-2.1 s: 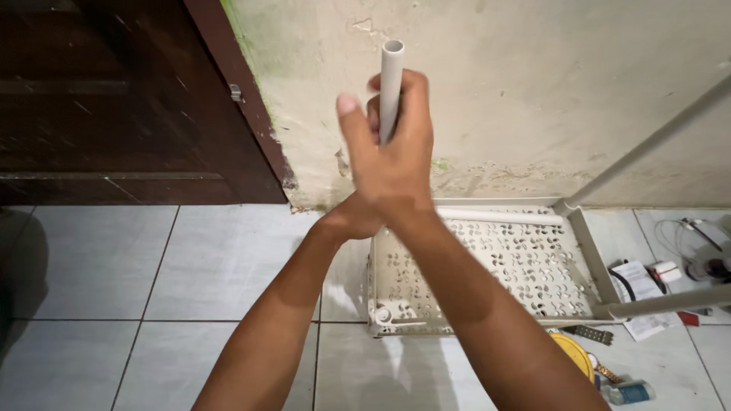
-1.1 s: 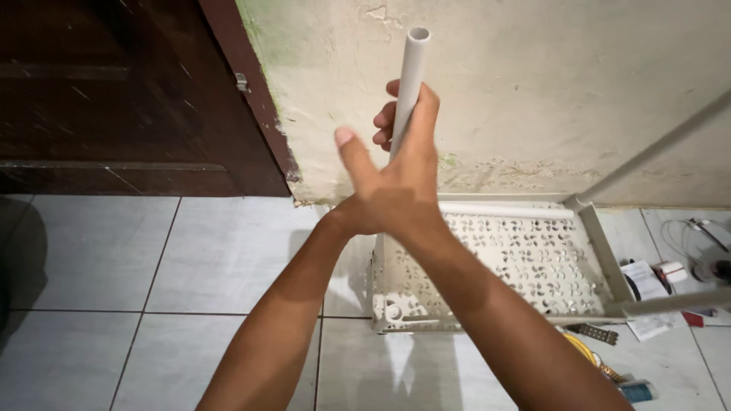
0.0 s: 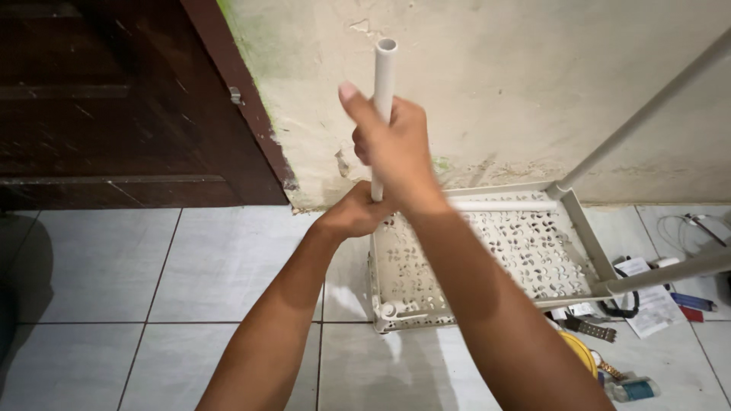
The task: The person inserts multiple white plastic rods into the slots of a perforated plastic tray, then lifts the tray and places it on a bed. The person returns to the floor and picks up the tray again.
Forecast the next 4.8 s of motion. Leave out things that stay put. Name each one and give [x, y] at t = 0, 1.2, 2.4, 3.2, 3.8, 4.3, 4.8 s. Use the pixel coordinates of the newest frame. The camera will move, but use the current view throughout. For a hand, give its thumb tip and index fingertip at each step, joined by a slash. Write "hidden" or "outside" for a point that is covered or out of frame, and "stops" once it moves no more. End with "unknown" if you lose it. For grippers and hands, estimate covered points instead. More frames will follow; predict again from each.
white plastic rod: [382, 123] [376, 130] [377, 126] [367, 129] [374, 131] [378, 126] [380, 121]
left hand: [402, 199]/[400, 203] [350, 68]/[378, 140] [375, 63]/[389, 124] [347, 62]/[373, 121] [348, 67]/[380, 123] [336, 57]/[393, 114] [365, 64]/[396, 108]
right hand: [345, 88]/[364, 125] [356, 227]/[389, 163] [358, 210]/[388, 212] [355, 205]/[388, 217] [356, 203]/[392, 215] stops

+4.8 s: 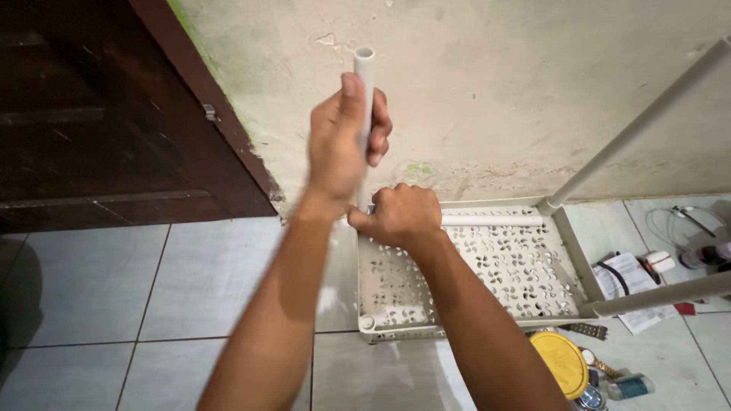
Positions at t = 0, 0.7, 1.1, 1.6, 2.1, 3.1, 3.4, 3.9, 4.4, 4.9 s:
white plastic rod: [362, 135] [357, 139] [359, 139] [358, 139] [354, 144] [359, 139] [367, 128] [360, 126] [331, 136] [340, 125]
white perforated plastic tray: [474, 267] [475, 268] [476, 268] [474, 266] [474, 269] [476, 266] [479, 262] [470, 260] [459, 265] [458, 258]
left hand: [342, 80]/[378, 121] [317, 76]/[370, 118] [384, 96]/[373, 114] [369, 96]/[380, 136] [355, 59]/[364, 121] [395, 111]/[390, 121] [381, 205]/[382, 195] [371, 149]/[380, 154] [330, 124]/[349, 148] [358, 142]/[358, 147]
right hand: [347, 219]/[384, 222] [350, 218]/[385, 224] [349, 227]/[380, 218] [351, 225]/[382, 220] [346, 220]/[383, 227] [348, 224]/[387, 217] [361, 232]/[387, 218] [405, 221]/[413, 203] [394, 224]/[404, 211] [395, 220]/[405, 207]

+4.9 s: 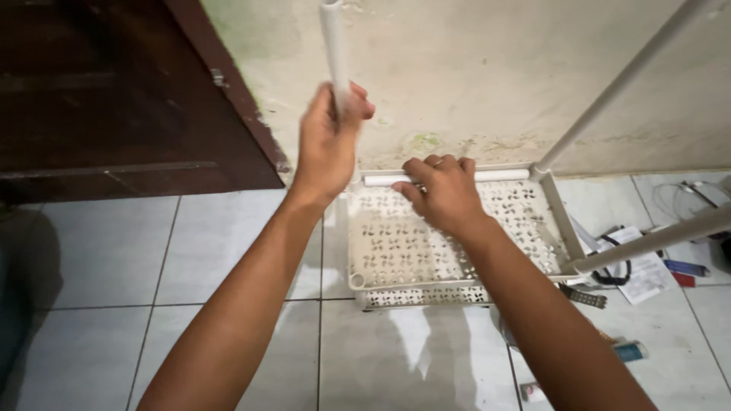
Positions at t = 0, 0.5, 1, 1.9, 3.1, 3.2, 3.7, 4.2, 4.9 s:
white plastic rod: [342, 91] [368, 105] [376, 122] [379, 106] [354, 117] [361, 120] [369, 118] [379, 130] [373, 139]
white perforated plastic tray: [457, 228] [470, 242] [475, 243] [472, 237] [478, 240] [472, 245] [473, 242] [479, 250] [483, 253]
left hand: [359, 109]/[360, 115] [384, 173]/[379, 175] [388, 185]/[379, 179] [405, 165]/[388, 141] [338, 95]/[362, 143] [348, 104]/[368, 147] [388, 171]/[389, 177] [398, 199]/[394, 191] [358, 136]/[355, 88]
right hand: [396, 190]/[406, 178] [347, 166]/[365, 130] [347, 109]/[357, 150] [390, 204]/[399, 167] [373, 207]/[410, 200] [374, 208]/[408, 200] [363, 174]/[361, 125] [353, 120]/[363, 160] [350, 196]/[377, 200]

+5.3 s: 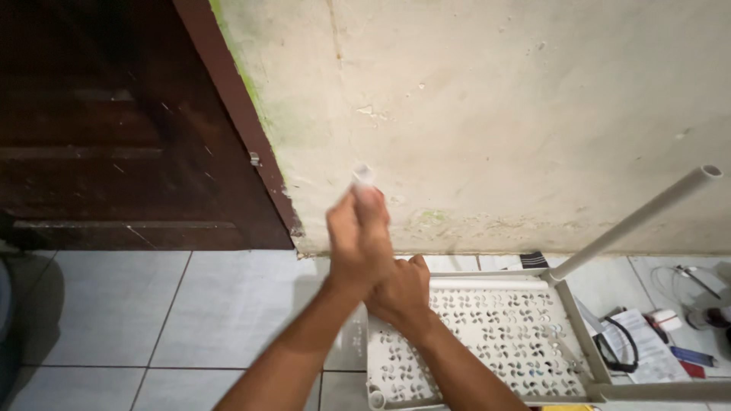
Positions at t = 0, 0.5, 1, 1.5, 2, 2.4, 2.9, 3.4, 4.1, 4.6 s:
white plastic rod: [368, 223] [372, 222] [387, 201] [313, 171] [379, 228] stops
white plastic rod: [674, 393] [674, 393] [674, 393] [674, 393] [679, 340] [723, 373] [706, 364] outside [689, 348] [691, 354]
white perforated plastic tray: [480, 339] [476, 336] [487, 334] [420, 306] [420, 309] [405, 294] [405, 298] [402, 292] stops
left hand: [375, 199]/[386, 219] [378, 177]/[390, 204] [399, 263]/[406, 253] [342, 229]/[346, 232] [451, 335]/[448, 299] [531, 372]/[538, 320] [525, 375]/[527, 339] [526, 364]/[532, 317] [520, 366]/[527, 316] [517, 362]/[524, 313]
right hand: [357, 278]/[369, 271] [352, 276]/[359, 269] [373, 295]/[379, 264] [599, 355]/[682, 333] [645, 324]/[606, 312] outside/[640, 298] [609, 272]/[610, 312] [596, 302]/[624, 281] [573, 274]/[603, 282] [559, 312]/[586, 290]

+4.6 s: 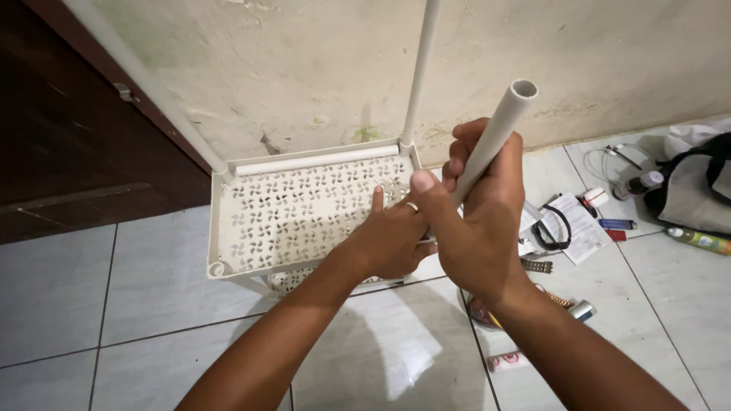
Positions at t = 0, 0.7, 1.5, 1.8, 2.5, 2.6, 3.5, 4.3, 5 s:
white plastic rod: [480, 160] [474, 159] [465, 157] [474, 155] [485, 146] [490, 145] [503, 147] [468, 168] [474, 165]
left hand: [435, 250]/[440, 206] [432, 248]/[440, 210] [434, 248]/[433, 212] [434, 245]/[439, 201] [434, 243]/[438, 200] [435, 244]/[436, 207] [433, 249]/[436, 217] [433, 251]/[427, 180] [426, 260]/[431, 177]
right hand: [428, 179]/[452, 153] [421, 164]/[450, 158] [420, 144]/[449, 178] [427, 169]/[453, 160] [434, 156]/[467, 136] [444, 119]/[470, 139] [480, 110]/[475, 169] [440, 104]/[446, 156] [451, 237]/[462, 146]

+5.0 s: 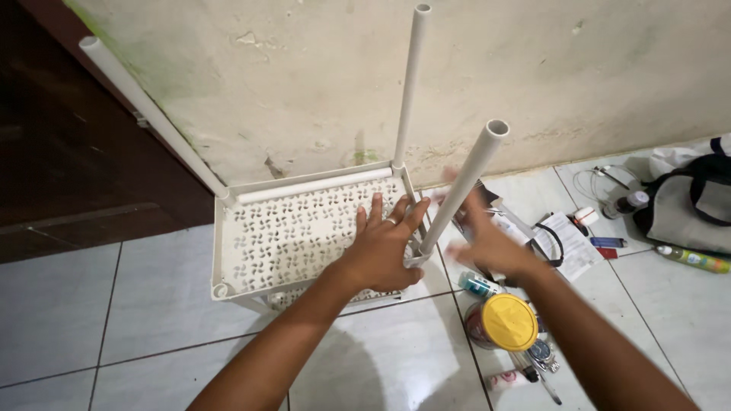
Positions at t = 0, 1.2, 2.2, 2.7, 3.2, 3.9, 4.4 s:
white plastic rod: [461, 188] [434, 201] [430, 223] [410, 211] [428, 207] [434, 215] [434, 211]
white perforated plastic tray: [318, 231] [306, 240] [294, 246] [297, 240] [304, 239] [301, 240] [301, 246]
left hand: [419, 278]/[423, 199] [485, 163]/[465, 199] [483, 186]/[471, 214] [415, 279]/[421, 246] [412, 269]/[420, 254] [412, 267]/[418, 255] [420, 269]/[422, 238]
right hand: [441, 255]/[451, 170] [387, 253]/[385, 238] [376, 258]/[372, 239] [383, 266]/[376, 247] [421, 261]/[406, 228] [415, 253]/[404, 233] [417, 241]/[406, 217]

